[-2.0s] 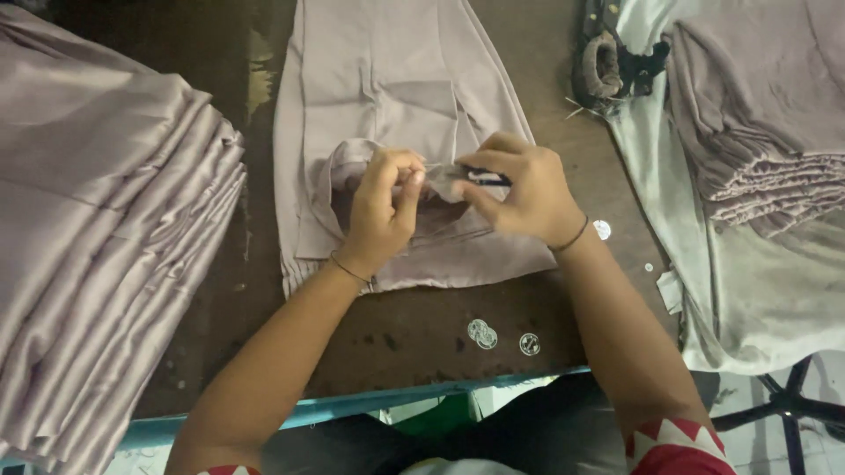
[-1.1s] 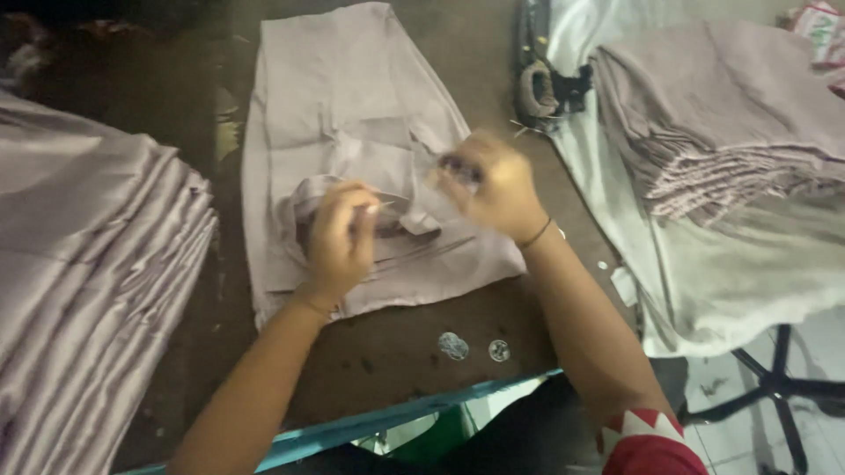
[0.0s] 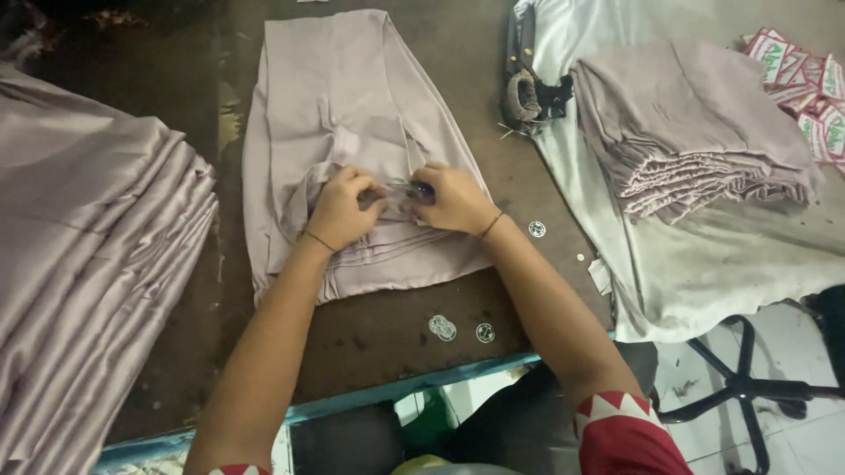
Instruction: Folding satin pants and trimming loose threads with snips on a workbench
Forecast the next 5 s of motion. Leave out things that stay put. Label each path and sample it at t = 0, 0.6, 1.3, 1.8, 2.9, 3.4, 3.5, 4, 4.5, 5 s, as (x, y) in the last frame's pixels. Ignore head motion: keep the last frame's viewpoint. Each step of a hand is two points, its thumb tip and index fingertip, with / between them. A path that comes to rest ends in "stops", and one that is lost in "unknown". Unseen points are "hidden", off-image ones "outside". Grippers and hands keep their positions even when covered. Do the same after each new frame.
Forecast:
mauve satin pants: (359, 152) (363, 148) (376, 141) (372, 140) (388, 133) (389, 132) (390, 137) (370, 141) (355, 150) (351, 152)
dark thread snips: (417, 191) (422, 188) (427, 188) (441, 178) (441, 167) (449, 162) (449, 160) (443, 165) (465, 160) (457, 165)
left hand: (386, 206)/(381, 193) (369, 178)/(367, 176) (378, 199)/(375, 189) (378, 201)/(379, 181) (367, 196)/(367, 184) (365, 194)/(363, 185) (364, 194)/(361, 184) (328, 215)/(318, 210) (289, 201)/(279, 208) (297, 209)/(262, 220)
right hand: (411, 208)/(412, 185) (415, 207)/(415, 182) (423, 204)/(418, 186) (426, 189)/(434, 186) (429, 184)/(434, 187) (435, 178)/(440, 181) (436, 179)/(442, 181) (419, 189)/(418, 176) (439, 183)/(447, 180) (431, 194)/(440, 187)

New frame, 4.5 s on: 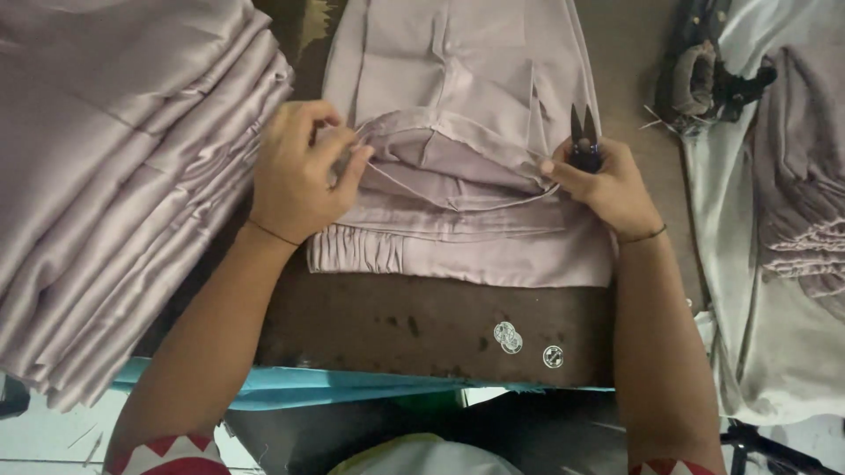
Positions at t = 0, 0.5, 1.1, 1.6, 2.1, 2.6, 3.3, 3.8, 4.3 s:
mauve satin pants: (459, 99) (456, 101) (464, 99) (469, 95) (471, 98) (472, 96) (512, 96) (519, 90) (486, 84)
dark thread snips: (585, 148) (576, 153) (580, 125) (533, 178) (520, 176) (516, 169) (533, 169) stops
left hand: (367, 145)/(352, 150) (374, 158)/(329, 159) (473, 168)/(479, 149) (478, 153)/(475, 151) (486, 153)/(480, 150) (489, 152)/(486, 145) (452, 135)/(452, 136) (454, 123)/(453, 124) (462, 143)/(466, 130)
right hand: (542, 166)/(552, 164) (530, 178)/(543, 173) (574, 136)/(554, 136) (508, 182)/(520, 162) (508, 181)/(519, 167) (501, 175)/(513, 163) (517, 177)/(521, 167) stops

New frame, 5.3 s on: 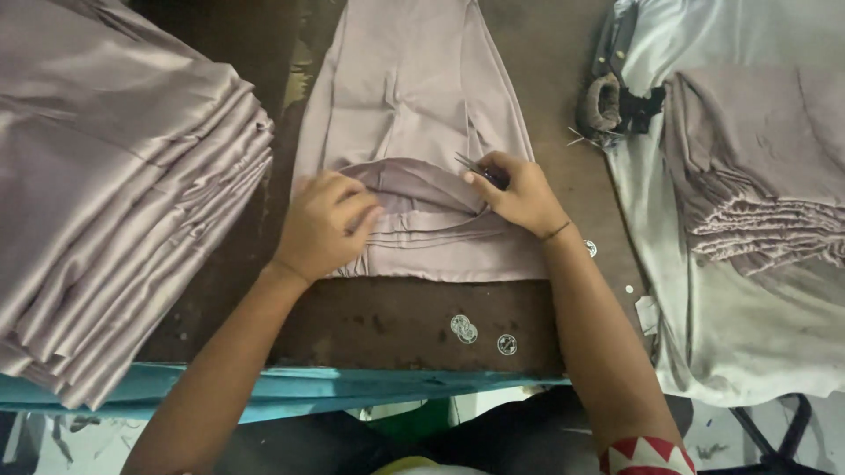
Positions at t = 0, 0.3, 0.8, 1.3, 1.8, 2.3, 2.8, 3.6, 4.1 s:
mauve satin pants: (416, 132) (418, 135) (427, 137) (424, 133) (429, 117) (433, 125) (406, 141) (411, 143) (407, 136)
dark thread snips: (486, 172) (490, 177) (485, 173) (478, 179) (478, 174) (469, 179) (492, 174) (501, 189) (537, 155)
left hand: (377, 208)/(372, 206) (401, 210)/(399, 198) (388, 199)/(387, 194) (389, 198)/(390, 195) (368, 187)/(368, 184) (390, 204)/(389, 180) (316, 202)/(295, 177) (325, 223)/(320, 203) (313, 165)/(308, 178)
right hand: (468, 181)/(475, 170) (467, 177)/(472, 169) (469, 178)/(478, 173) (463, 187)/(475, 176) (467, 193)/(470, 174) (459, 191)/(464, 172) (477, 189)/(468, 168) (488, 206)/(480, 194) (513, 174)/(518, 169)

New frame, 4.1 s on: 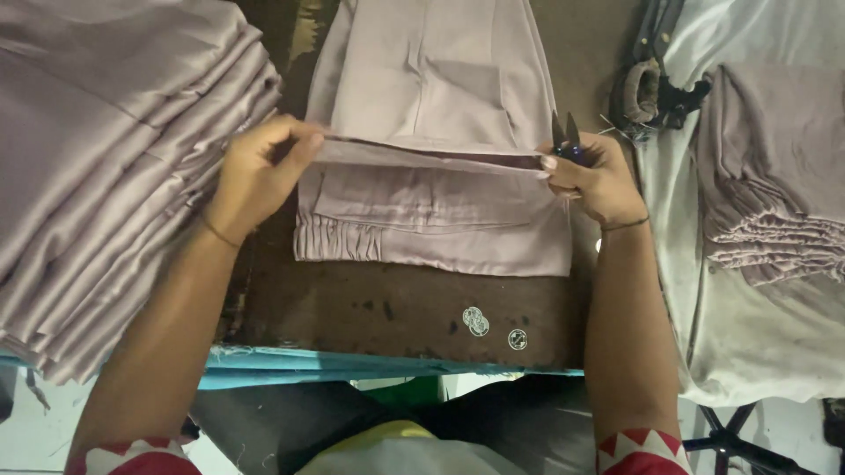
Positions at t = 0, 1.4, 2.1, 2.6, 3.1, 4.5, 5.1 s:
dark thread snips: (569, 145) (522, 195) (505, 186) (477, 184) (458, 208) (472, 207) (461, 208)
left hand: (327, 139)/(320, 152) (410, 196)/(404, 195) (415, 217)/(420, 189) (416, 216)/(415, 205) (423, 198)/(424, 192) (420, 206)/(421, 203) (423, 199)/(422, 198)
right hand: (540, 163)/(546, 158) (509, 214)/(500, 203) (485, 194)/(477, 198) (472, 187)/(469, 205) (446, 223)/(450, 201) (461, 219)/(463, 207) (443, 220)/(450, 206)

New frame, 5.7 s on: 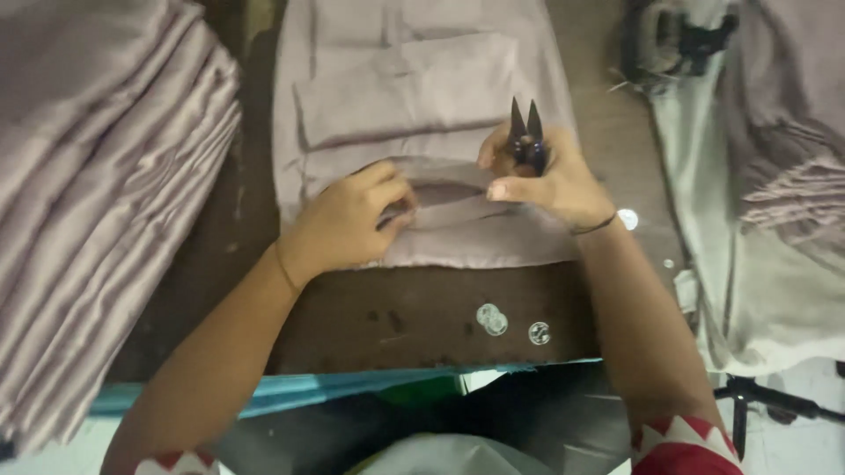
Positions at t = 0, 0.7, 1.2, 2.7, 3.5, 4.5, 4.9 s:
dark thread snips: (528, 142) (494, 158) (441, 200) (538, 158) (526, 180) (489, 192) (520, 171)
left hand: (410, 225)/(406, 211) (404, 207)/(403, 196) (399, 200)/(396, 193) (429, 217)/(433, 198) (452, 229)/(451, 199) (451, 224)/(446, 203) (451, 219)/(446, 205)
right hand: (484, 192)/(483, 157) (493, 149)/(457, 171) (427, 216)/(439, 194) (518, 182)/(509, 165) (504, 204)/(511, 204) (471, 208)/(467, 202) (509, 189)/(503, 181)

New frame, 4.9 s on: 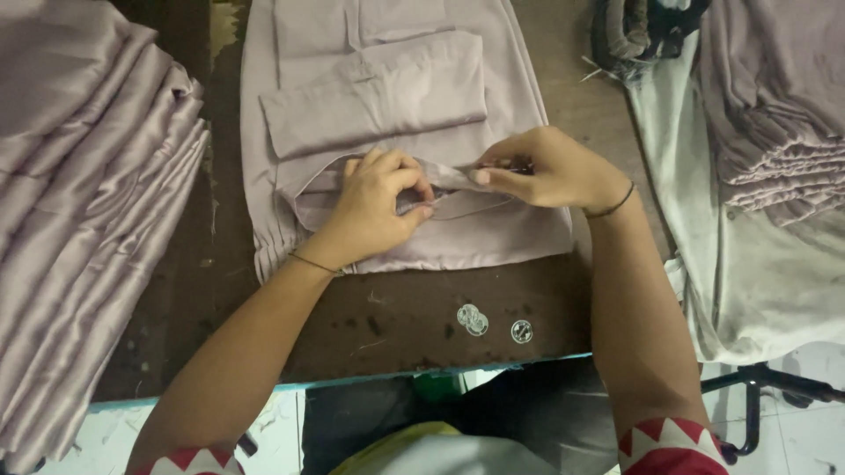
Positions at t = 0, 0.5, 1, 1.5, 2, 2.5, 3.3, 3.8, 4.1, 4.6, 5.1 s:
mauve satin pants: (393, 99) (394, 98) (396, 98) (394, 100) (394, 99) (398, 96) (389, 109) (395, 101) (392, 90) (387, 119) (387, 119)
dark thread snips: (491, 166) (478, 186) (458, 190) (457, 192) (453, 196) (481, 170) (574, 171) (543, 190) (556, 49) (601, 107) (475, 56)
left hand: (429, 217)/(422, 204) (429, 216)/(424, 204) (430, 217)/(423, 200) (430, 217)/(422, 202) (430, 217)/(424, 200) (441, 205)/(431, 184) (320, 215)/(317, 195) (291, 214)/(299, 200) (255, 98)/(241, 80) unknown
right hand: (481, 185)/(476, 177) (468, 206)/(484, 180) (460, 203)/(469, 183) (455, 205)/(463, 189) (456, 207)/(462, 190) (465, 166)/(483, 175) (541, 170)/(541, 170) (532, 195)/(515, 177) (523, 56)/(520, 55) (580, 97)/(603, 135) (453, 47)/(472, 79)

